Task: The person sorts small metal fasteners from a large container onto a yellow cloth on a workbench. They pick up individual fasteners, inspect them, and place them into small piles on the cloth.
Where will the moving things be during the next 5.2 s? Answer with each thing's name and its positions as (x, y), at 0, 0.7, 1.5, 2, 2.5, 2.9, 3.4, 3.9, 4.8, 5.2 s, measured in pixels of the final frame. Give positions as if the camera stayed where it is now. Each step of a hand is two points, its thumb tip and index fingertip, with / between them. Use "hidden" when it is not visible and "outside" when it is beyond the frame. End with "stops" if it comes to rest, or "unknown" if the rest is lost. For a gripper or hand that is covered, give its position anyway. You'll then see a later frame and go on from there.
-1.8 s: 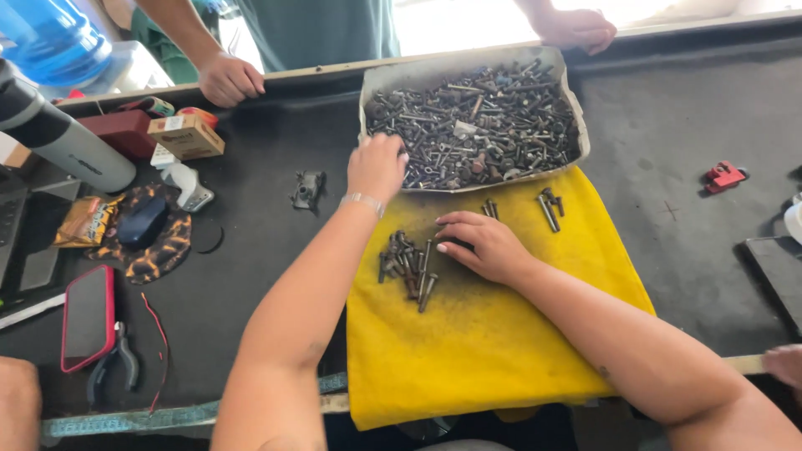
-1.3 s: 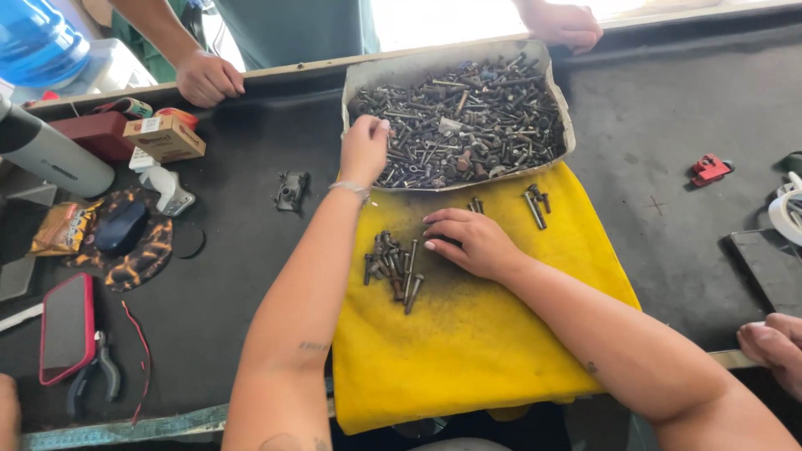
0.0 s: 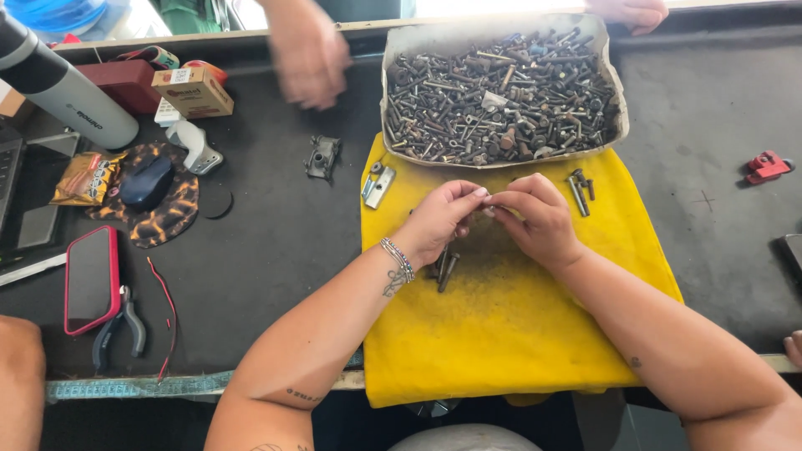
short thin bolt: (486, 204) (520, 182) (530, 196) stops
long dark screw: hidden hidden hidden hidden hidden hidden hidden hidden (509, 176) (567, 146)
left hand: (486, 189)/(487, 191) (457, 159)/(454, 154) (417, 146)/(411, 134) (420, 150)/(422, 136) (422, 129)/(421, 116) (430, 132)/(431, 120) (447, 106)/(442, 112) (483, 199)/(489, 196) (437, 170)/(428, 142) (437, 170)/(430, 141)
right hand: (491, 206)/(491, 199) (517, 176)/(523, 169) (548, 160)/(557, 167) (489, 199)/(494, 191) (498, 189)/(502, 186) (493, 190)/(498, 187) (497, 185)/(499, 182) (489, 210)/(493, 206) (501, 181)/(505, 175) (571, 142)/(574, 135)

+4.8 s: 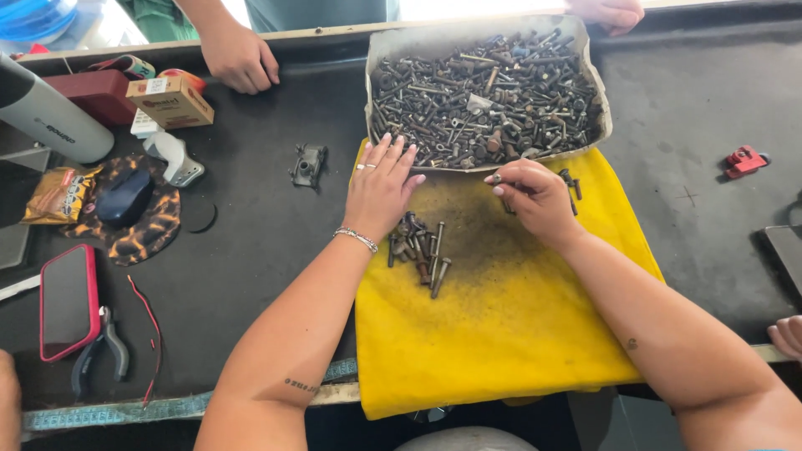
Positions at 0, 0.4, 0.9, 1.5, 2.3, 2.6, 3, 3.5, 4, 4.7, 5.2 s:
long dark screw: (496, 180) (552, 148) (581, 198) stops
dark steel bolt: hidden hidden hidden hidden hidden hidden hidden (457, 168) (495, 185) (571, 193) (571, 194)
left hand: (424, 176)/(414, 147) (424, 175)/(416, 146) (424, 177)/(415, 149) (423, 178)/(413, 151) (425, 174)/(412, 150) (432, 141)/(436, 130) (445, 125)/(439, 123) (456, 156)/(458, 150) (490, 177)/(491, 176) (407, 129)/(403, 121) (455, 144)/(454, 139)
right hand: (489, 185)/(492, 179) (557, 144)/(560, 137) (580, 186)/(587, 189) (472, 234)/(481, 226) (469, 237)/(477, 228) (468, 235)/(476, 227) (468, 235)/(475, 227) (475, 217)/(478, 204) (501, 197)/(504, 183) (562, 185)/(580, 184) (476, 222)/(491, 219)

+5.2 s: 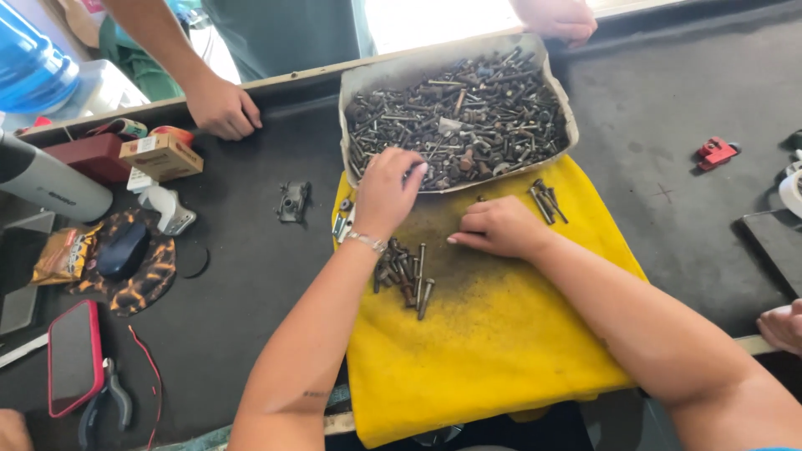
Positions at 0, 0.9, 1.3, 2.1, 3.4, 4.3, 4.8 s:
long brass screw: hidden hidden (438, 147) (428, 262) (426, 277) stops
dark hex bolt: hidden hidden hidden hidden hidden (440, 138) (470, 207)
left hand: (424, 168)/(423, 163) (440, 134)/(437, 141) (458, 143)/(454, 140) (394, 173)/(385, 160) (443, 154)/(441, 144) (441, 137)/(444, 134) (469, 218)/(471, 202)
right hand: (454, 240)/(469, 235) (459, 229)/(475, 226) (463, 212)/(474, 205) (441, 273)/(450, 285) (442, 244)/(455, 247) (448, 228)/(447, 224) (473, 203)/(468, 190)

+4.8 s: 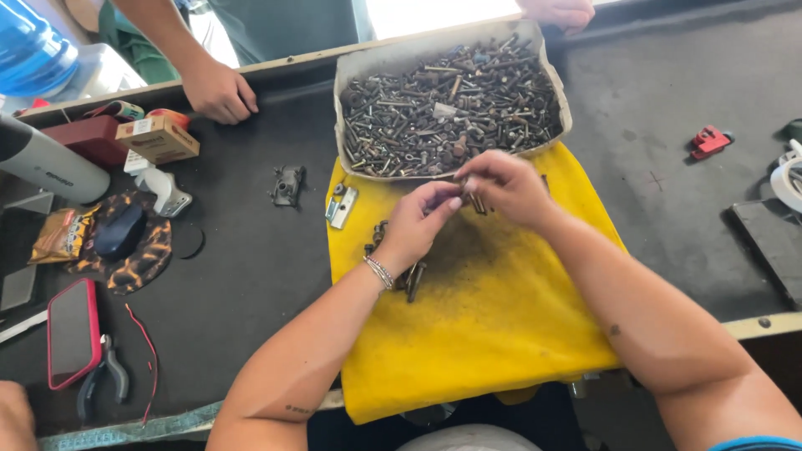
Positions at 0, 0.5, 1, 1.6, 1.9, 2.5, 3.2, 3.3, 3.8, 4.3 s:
dark hex bolt: (462, 189) (541, 170) (539, 173) hidden hidden hidden hidden hidden hidden hidden
short dark bolt: hidden hidden hidden hidden hidden hidden (412, 211) (403, 233) (388, 244) hidden
left hand: (460, 200)/(463, 185) (405, 184)/(398, 171) (405, 181)/(397, 173) (403, 184)/(398, 170) (409, 182)/(403, 167) (458, 162)/(446, 147) (409, 206)/(415, 187) (400, 236)/(410, 215) (376, 223)/(392, 202) (390, 236)/(392, 213)
right hand: (466, 185)/(461, 172) (537, 163)/(542, 164) (533, 162)/(550, 170) (490, 179)/(494, 159) (484, 174)/(491, 164) (483, 169)/(493, 163) stops

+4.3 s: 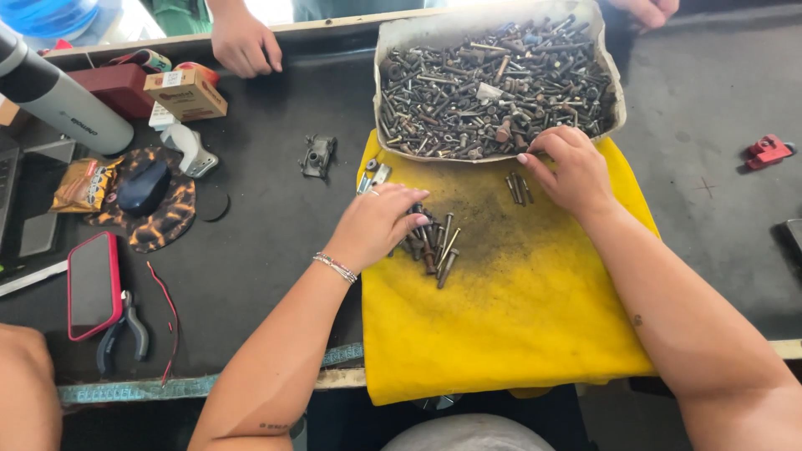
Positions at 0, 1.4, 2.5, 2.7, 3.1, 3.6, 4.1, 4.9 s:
left hand: (426, 216)/(428, 193) (437, 229)/(438, 204) stops
right hand: (525, 154)/(535, 150) (519, 144)/(525, 119) (477, 141)/(471, 128) (476, 143)/(473, 129) (479, 150)/(478, 137) (478, 144)/(473, 132) (480, 141)/(474, 125) (460, 143)/(461, 129)

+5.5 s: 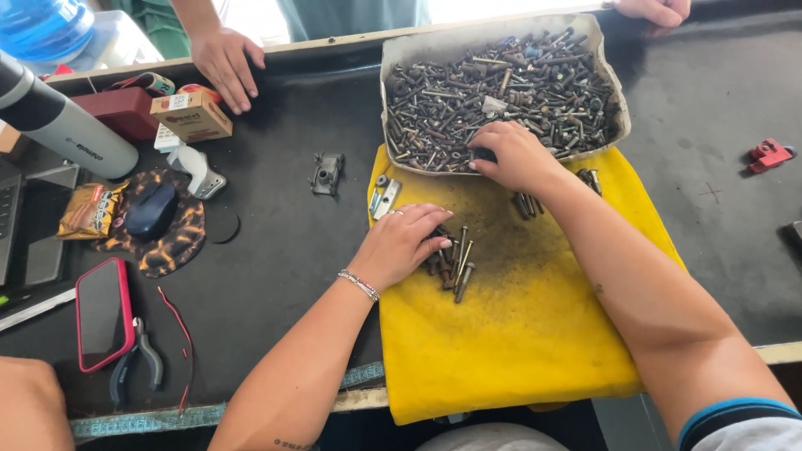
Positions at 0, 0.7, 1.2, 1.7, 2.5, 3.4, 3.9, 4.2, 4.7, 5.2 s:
small silver bolt: hidden (468, 175) (454, 242) hidden hidden hidden hidden hidden hidden hidden
left hand: (449, 240)/(449, 215) (444, 229)/(444, 211) (430, 222)/(438, 210) (430, 220)/(438, 207) (430, 222)/(438, 211) (428, 225)/(439, 210) (430, 223)/(439, 210) (428, 223)/(438, 212) (429, 222)/(437, 211) (429, 220)/(436, 201)
right hand: (474, 165)/(472, 145) (465, 188)/(455, 165) (468, 245)/(440, 241) (477, 139)/(470, 125) (482, 134)/(475, 129) (540, 197)/(536, 170) (548, 204)/(542, 175) (545, 204)/(539, 185) (543, 202)/(541, 179) (541, 193)/(541, 176)

